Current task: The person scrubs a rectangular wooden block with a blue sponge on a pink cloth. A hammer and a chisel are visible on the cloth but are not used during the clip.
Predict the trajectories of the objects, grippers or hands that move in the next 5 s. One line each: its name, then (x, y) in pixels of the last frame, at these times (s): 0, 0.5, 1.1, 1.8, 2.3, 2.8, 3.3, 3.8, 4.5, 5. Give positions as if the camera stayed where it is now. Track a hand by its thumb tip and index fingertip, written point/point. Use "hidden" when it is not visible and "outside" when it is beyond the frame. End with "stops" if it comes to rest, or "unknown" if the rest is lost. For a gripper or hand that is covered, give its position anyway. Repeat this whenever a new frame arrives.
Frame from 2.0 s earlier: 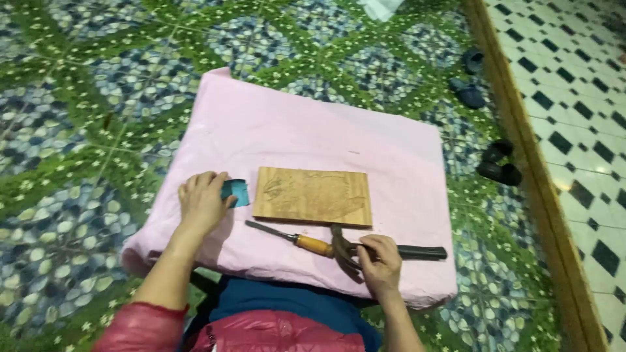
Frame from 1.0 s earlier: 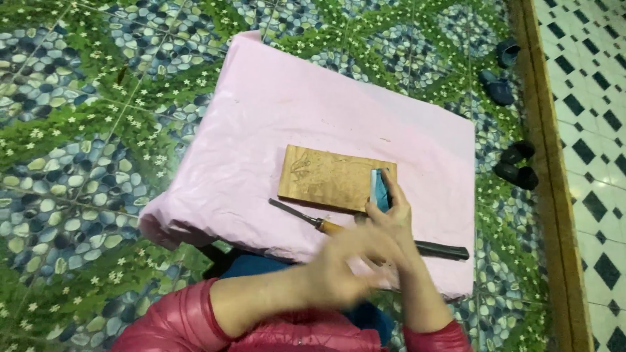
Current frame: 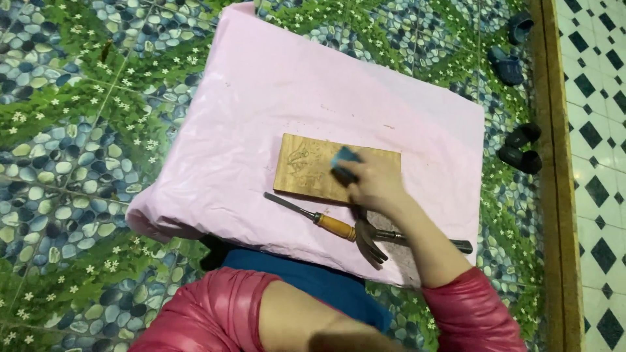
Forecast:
blue sponge: (344, 164) (333, 174) (367, 157) (384, 162) (368, 163) (357, 186) (376, 169) (380, 181) (361, 170) (340, 172)
right hand: (355, 186)/(340, 165) (349, 192)/(330, 174) (371, 177)/(359, 160) (383, 187)/(376, 167) (374, 176)/(366, 165) (367, 189)/(358, 183) (373, 184)/(367, 173) (384, 192)/(375, 181) (365, 182)/(356, 172) (348, 179)/(340, 170)

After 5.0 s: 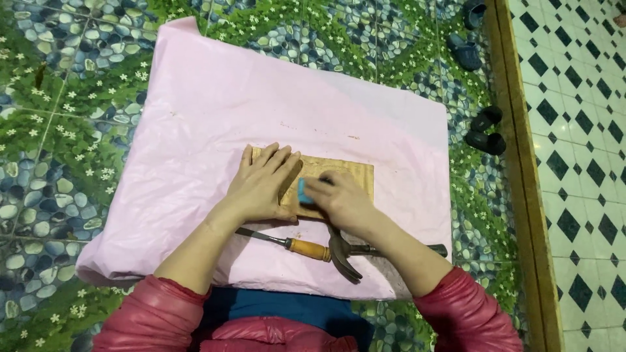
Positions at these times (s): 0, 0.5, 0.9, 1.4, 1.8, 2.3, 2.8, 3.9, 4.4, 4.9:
blue sponge: (307, 191) (295, 182) (323, 184) (325, 184) (313, 194) (295, 194) (294, 184) (338, 191) (302, 195) (295, 184)
left hand: (294, 223)/(299, 156) (296, 223)/(295, 153) (295, 224)/(296, 153) (295, 224)/(298, 154) (294, 222)/(298, 154) (294, 221)/(298, 153) (296, 222)/(297, 153) (295, 223)/(298, 155) (291, 213)/(302, 190) (303, 196)/(312, 196)
right hand: (316, 198)/(307, 188) (299, 187)/(291, 178) (330, 195)/(320, 185) (330, 196)/(320, 188) (317, 202)/(310, 195) (304, 202)/(295, 194) (300, 190)/(292, 183) (340, 200)/(334, 192) (331, 209)/(334, 183) (341, 213)/(346, 192)

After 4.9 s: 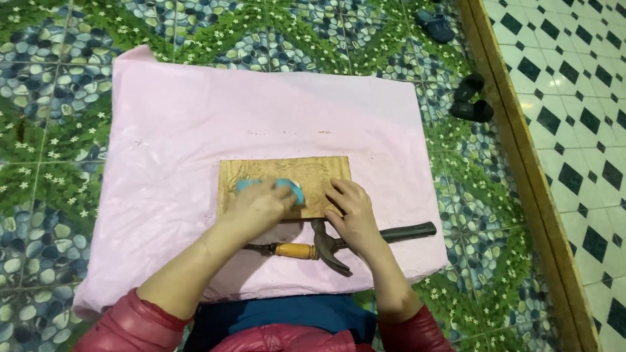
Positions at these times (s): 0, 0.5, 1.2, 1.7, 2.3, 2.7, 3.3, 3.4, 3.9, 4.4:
blue sponge: (271, 190) (256, 176) (263, 187) (283, 177) (279, 195) (245, 183) (265, 196) (269, 204) (296, 179) (300, 174)
left hand: (281, 200)/(290, 198) (276, 193)/(285, 187) (279, 199)/(280, 203) (305, 193)/(305, 191) (296, 208)/(301, 206) (268, 200)/(271, 198) (289, 205)/(289, 207) (293, 212)/(294, 213) (313, 188)/(316, 190) (320, 188)/(320, 189)
right hand: (324, 209)/(324, 188) (328, 208)/(329, 193) (331, 209)/(331, 196) (332, 207)/(331, 195) (331, 208)/(330, 194) (330, 209)/(330, 194) (329, 208)/(329, 196) (329, 208)/(329, 196) (331, 207)/(330, 198) (333, 210)/(332, 200)

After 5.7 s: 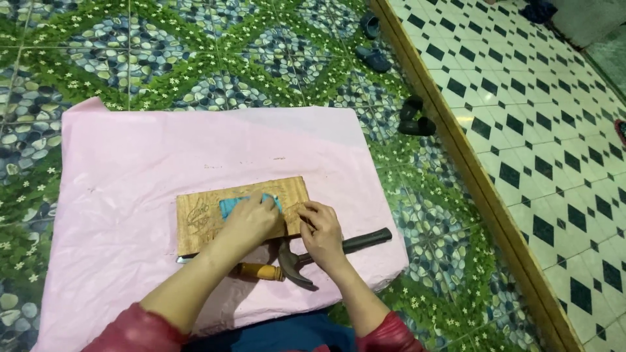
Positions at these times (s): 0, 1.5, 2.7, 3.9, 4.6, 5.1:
blue sponge: (248, 205) (216, 219) (202, 207) (257, 201) (259, 218) (262, 216)
left hand: (266, 210)/(269, 214) (234, 225)/(235, 228) (223, 214)/(223, 216) (266, 208)/(268, 210) (273, 223)/(271, 226) (274, 224)/(276, 224)

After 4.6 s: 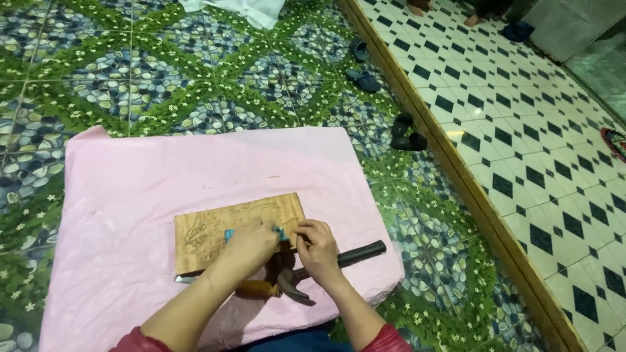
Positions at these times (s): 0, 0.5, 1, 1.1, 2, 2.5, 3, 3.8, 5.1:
blue sponge: (255, 235) (257, 232) (208, 245) (203, 240) (182, 235) (195, 227) (264, 223) (224, 232) (226, 240)
left hand: (268, 239)/(267, 242) (269, 240)/(272, 240) (230, 258)/(227, 259) (222, 249)/(222, 252) (203, 239)/(206, 240) (210, 234)/(213, 234) (277, 224)/(277, 230) (242, 235)/(243, 239) (243, 251)/(244, 253)

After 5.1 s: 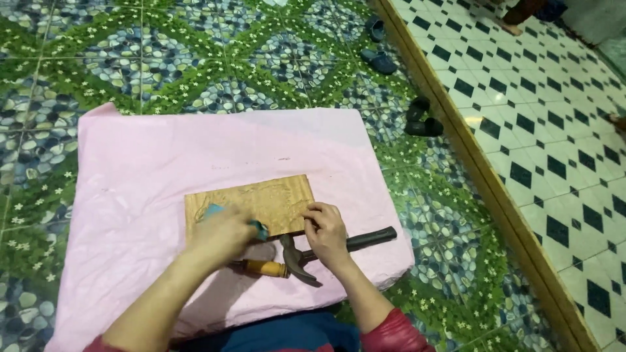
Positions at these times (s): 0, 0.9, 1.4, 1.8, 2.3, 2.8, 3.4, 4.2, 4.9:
blue sponge: (233, 221) (206, 197) (237, 198) (264, 201) (268, 204) (269, 197) (261, 206) (216, 193) (211, 216)
left hand: (250, 233)/(251, 235) (222, 205)/(224, 206) (252, 206)/(254, 206) (277, 204)/(278, 207) (281, 214)/(281, 210) (286, 210)/(283, 205) (277, 211)/(276, 212) (230, 202)/(233, 202) (207, 222)/(215, 220)

